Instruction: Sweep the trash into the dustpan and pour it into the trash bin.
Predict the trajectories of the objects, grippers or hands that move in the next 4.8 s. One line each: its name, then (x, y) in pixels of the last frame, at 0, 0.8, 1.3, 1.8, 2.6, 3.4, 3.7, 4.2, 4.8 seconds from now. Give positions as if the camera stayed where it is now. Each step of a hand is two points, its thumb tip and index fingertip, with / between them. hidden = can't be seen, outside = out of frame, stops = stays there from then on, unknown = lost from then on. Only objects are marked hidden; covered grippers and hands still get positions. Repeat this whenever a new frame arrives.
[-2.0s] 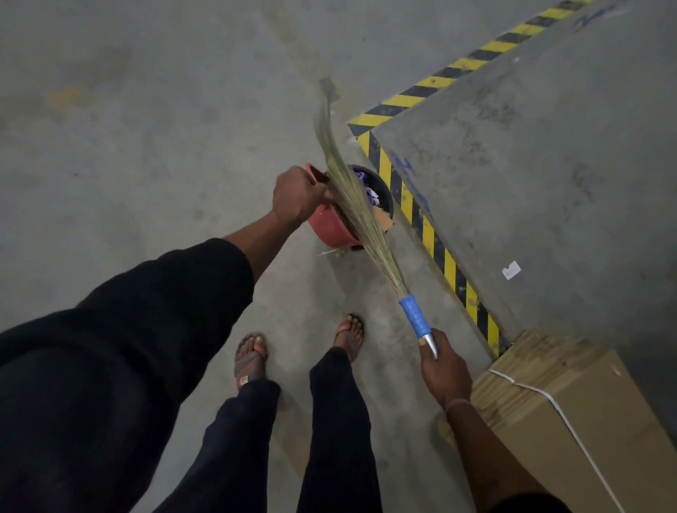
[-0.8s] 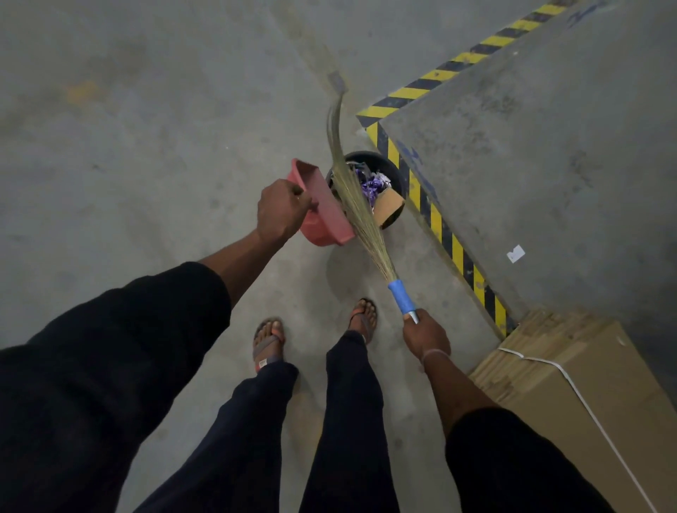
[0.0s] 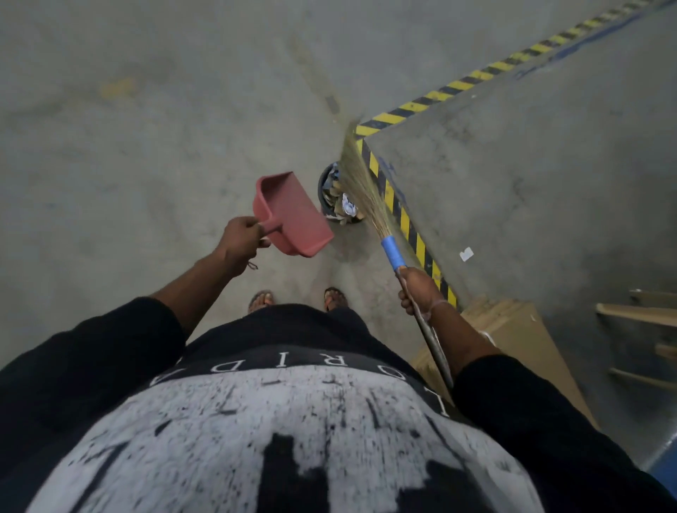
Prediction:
red plastic dustpan: (293, 216) (259, 297) (185, 488) outside outside outside outside outside outside
grass broom with blue and metal handle: (392, 252) (350, 231) (253, 352) outside outside outside outside outside outside
left hand: (279, 223)/(273, 234) (253, 334)/(253, 330) outside outside outside outside outside outside outside
right hand: (403, 271)/(397, 280) (368, 240)/(371, 249) (279, 352)/(286, 354) (184, 512)/(203, 500) outside outside outside outside outside

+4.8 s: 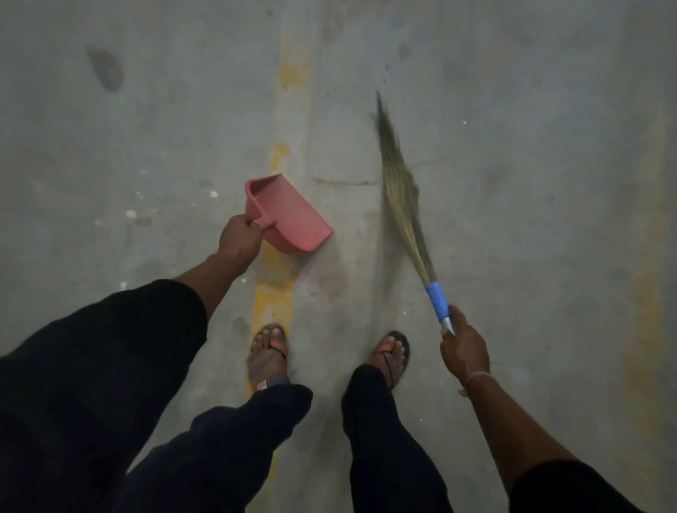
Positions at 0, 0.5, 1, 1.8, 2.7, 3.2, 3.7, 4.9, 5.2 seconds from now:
red plastic dustpan: (289, 216) (298, 199) (276, 215) (262, 128) outside outside outside outside outside
grass broom with blue and metal handle: (435, 293) (399, 285) (418, 270) (457, 236) outside outside outside outside outside
left hand: (262, 221)/(263, 228) (275, 211)/(277, 219) (240, 227)/(242, 240) (219, 184)/(229, 180) outside outside outside outside outside
right hand: (446, 335)/(452, 311) (422, 323)/(419, 292) (433, 303)/(436, 276) (503, 292)/(499, 248) outside outside outside outside outside

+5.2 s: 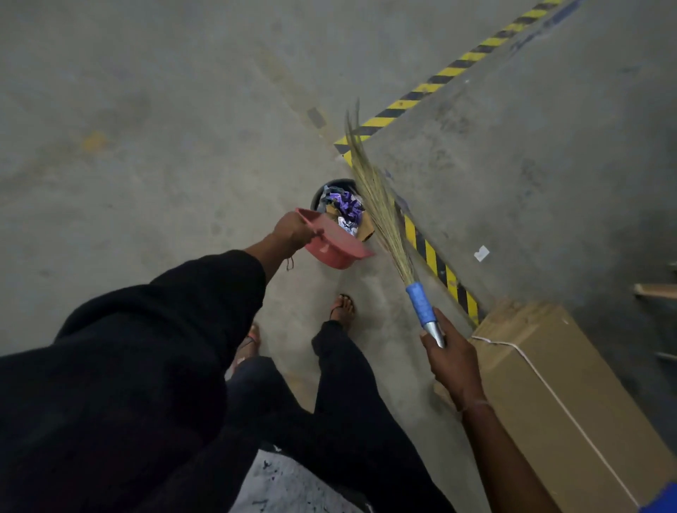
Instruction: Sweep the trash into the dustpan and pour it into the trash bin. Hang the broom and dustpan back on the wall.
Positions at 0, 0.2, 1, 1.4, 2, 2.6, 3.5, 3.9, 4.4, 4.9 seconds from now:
red plastic dustpan: (334, 240) (349, 232) (352, 187) (348, 184) (203, 289) outside outside outside outside outside
grass broom with blue and metal handle: (417, 295) (430, 276) (435, 255) (437, 242) (324, 213) (150, 437) outside outside outside outside
left hand: (321, 233)/(317, 231) (342, 214)/(329, 214) (344, 182)/(334, 187) (335, 180)/(328, 185) (190, 315)/(185, 308) outside outside outside outside outside
right hand: (425, 334)/(431, 308) (440, 312)/(443, 291) (453, 276)/(448, 261) (451, 261)/(441, 254) (343, 232)/(337, 230) (163, 447)/(154, 435) outside outside outside outside

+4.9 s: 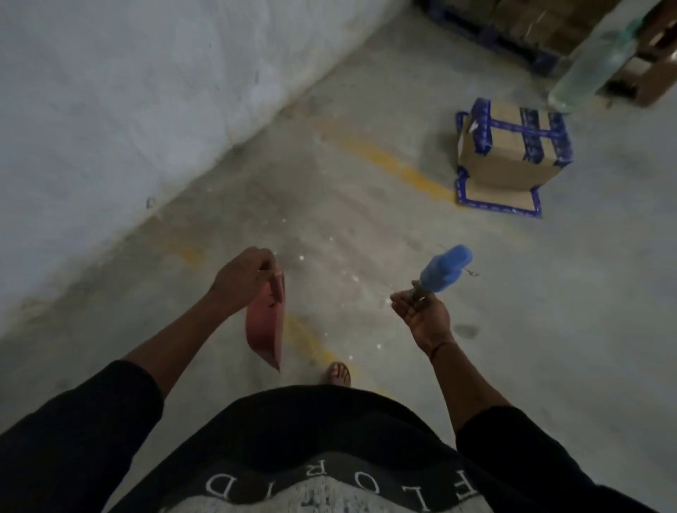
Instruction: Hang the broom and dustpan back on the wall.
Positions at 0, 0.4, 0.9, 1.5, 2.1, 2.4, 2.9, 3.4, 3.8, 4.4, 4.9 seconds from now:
red plastic dustpan: (266, 320) (297, 220) (269, 165) (212, 122) (193, 73) (153, 62) outside outside outside outside outside
grass broom with blue and metal handle: (421, 293) (396, 171) (331, 62) outside outside outside outside outside outside outside outside
left hand: (272, 273)/(270, 273) (276, 177)/(271, 180) (249, 72)/(250, 72) (188, 10)/(177, 8) outside outside outside outside outside unknown
right hand: (423, 297)/(410, 292) (370, 173)/(375, 181) (315, 71)/(320, 78) outside/(244, 6) outside outside outside outside outside outside outside

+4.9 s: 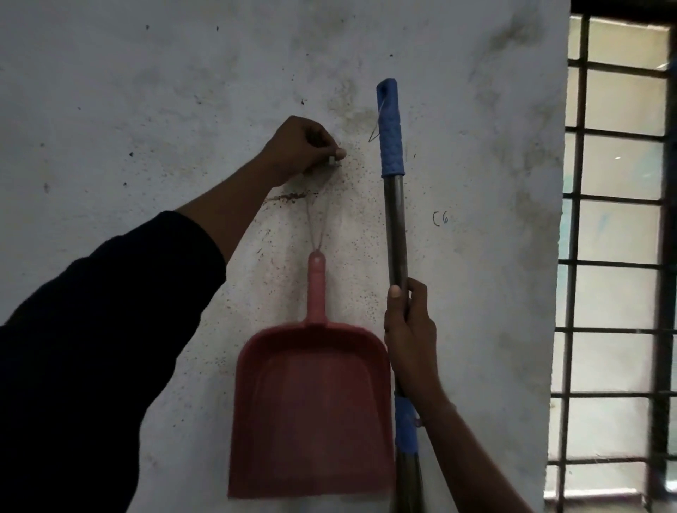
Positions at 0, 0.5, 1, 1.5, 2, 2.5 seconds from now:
red plastic dustpan: (312, 402) (314, 423) stops
grass broom with blue and metal handle: (401, 317) (396, 311) (393, 292) (398, 346) (397, 337) (369, 378)
left hand: (346, 152)/(334, 154) (346, 137)/(349, 128) (362, 112)/(351, 115) (340, 123)/(337, 129) (325, 165)/(323, 163) (311, 181)/(311, 176)
right hand: (395, 288)/(393, 286) (388, 277)/(387, 275) (382, 262)/(381, 260) (373, 222)/(382, 229) (362, 204)/(367, 214) (340, 236)/(350, 230)

